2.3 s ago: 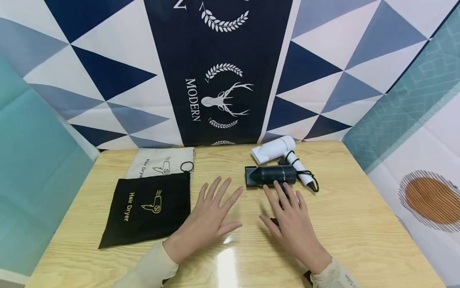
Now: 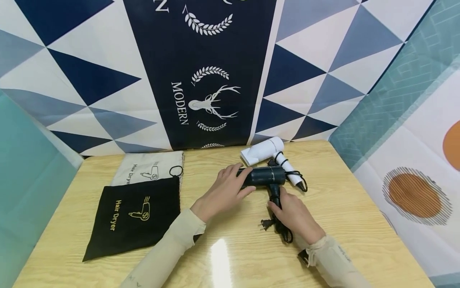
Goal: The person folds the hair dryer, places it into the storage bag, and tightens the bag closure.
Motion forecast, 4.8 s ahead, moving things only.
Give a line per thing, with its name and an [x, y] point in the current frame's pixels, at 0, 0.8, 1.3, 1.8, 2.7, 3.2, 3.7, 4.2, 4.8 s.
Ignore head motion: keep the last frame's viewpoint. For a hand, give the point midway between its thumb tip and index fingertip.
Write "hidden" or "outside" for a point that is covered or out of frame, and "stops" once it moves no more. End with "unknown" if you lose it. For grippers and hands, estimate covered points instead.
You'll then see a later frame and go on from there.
dark teal folding hair dryer: [266, 177] [264, 177] [261, 179] [258, 173] [249, 168] [245, 170] [246, 169] [246, 170] [238, 179]
left hand: [261, 177] [265, 172] [265, 180] [261, 176] [253, 160] [254, 164] [255, 162] [256, 164] [247, 173]
right hand: [283, 194] [280, 196] [278, 198] [276, 190] [275, 181] [272, 184] [274, 184] [275, 183] [268, 192]

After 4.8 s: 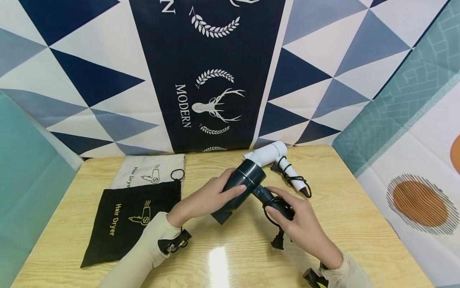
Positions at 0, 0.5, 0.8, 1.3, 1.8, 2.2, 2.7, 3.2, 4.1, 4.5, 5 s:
dark teal folding hair dryer: [244, 185] [237, 194] [237, 194] [228, 189] [219, 183] [221, 183] [223, 183] [224, 183] [226, 184] [229, 187] [225, 187]
left hand: [251, 179] [244, 186] [243, 186] [236, 181] [228, 175] [229, 176] [230, 176] [231, 175] [231, 174] [235, 176] [230, 177]
right hand: [273, 198] [268, 204] [269, 203] [261, 197] [254, 187] [257, 187] [260, 190] [261, 188] [263, 186] [265, 183] [262, 189]

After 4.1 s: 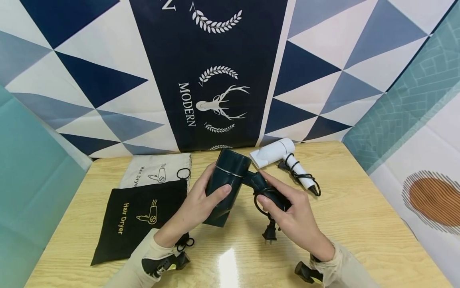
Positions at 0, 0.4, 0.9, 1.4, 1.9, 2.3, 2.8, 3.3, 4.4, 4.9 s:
dark teal folding hair dryer: [230, 183] [233, 186] [228, 186] [224, 204] [224, 207] [225, 207] [226, 208] [231, 212] [230, 208] [215, 195]
left hand: [235, 173] [239, 174] [233, 176] [230, 173] [228, 177] [229, 179] [227, 180] [230, 184] [230, 180] [210, 165]
right hand: [268, 185] [270, 182] [267, 188] [262, 196] [259, 195] [259, 194] [259, 196] [261, 197] [257, 193] [247, 197]

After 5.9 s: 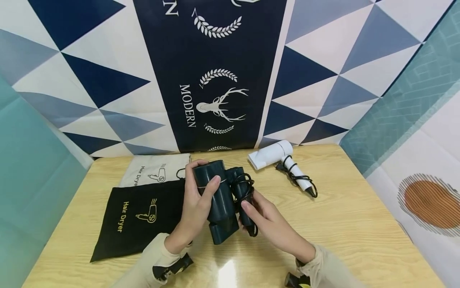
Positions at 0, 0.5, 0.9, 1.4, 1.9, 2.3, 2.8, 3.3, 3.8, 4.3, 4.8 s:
dark teal folding hair dryer: [224, 197] [224, 196] [225, 197] [228, 194] [224, 197] [224, 198] [222, 200] [223, 202] [222, 206] [220, 209] [220, 213]
left hand: [221, 169] [217, 172] [211, 178] [204, 196] [192, 210] [190, 218] [186, 220] [180, 216] [169, 204] [169, 199] [160, 197]
right hand: [249, 197] [251, 197] [253, 196] [256, 193] [253, 195] [253, 195] [250, 196] [249, 196] [246, 198] [243, 202] [244, 204]

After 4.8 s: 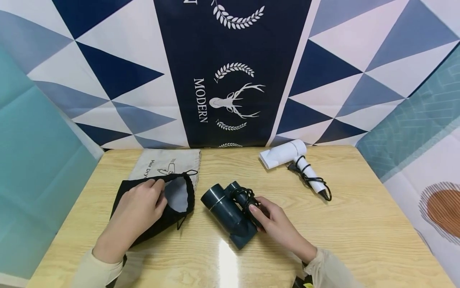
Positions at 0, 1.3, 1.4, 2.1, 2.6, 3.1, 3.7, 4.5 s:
dark teal folding hair dryer: [231, 213] [193, 205] [191, 205] [183, 212] [184, 214] [181, 226] hidden hidden
black drawstring storage bag: [152, 210] [139, 210] [139, 210] [133, 211] [131, 207] [124, 202] [118, 202] [130, 204]
left hand: [171, 194] [167, 195] [168, 195] [173, 195] [181, 198] [184, 201] [179, 201] [186, 206]
right hand: [256, 205] [218, 194] [215, 194] [192, 199] [188, 197] [185, 201] [179, 199] [184, 196]

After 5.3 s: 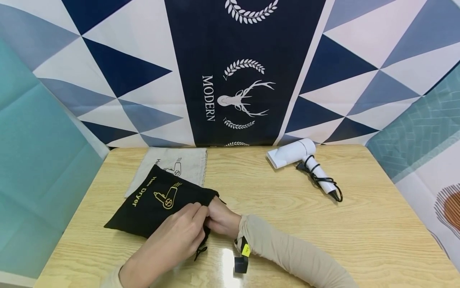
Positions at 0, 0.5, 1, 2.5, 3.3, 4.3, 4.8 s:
black drawstring storage bag: [161, 208] [164, 219] [164, 218] [169, 217] [167, 219] [165, 219] [163, 217]
left hand: [209, 223] [211, 229] [217, 231] [217, 261] [214, 282] outside outside

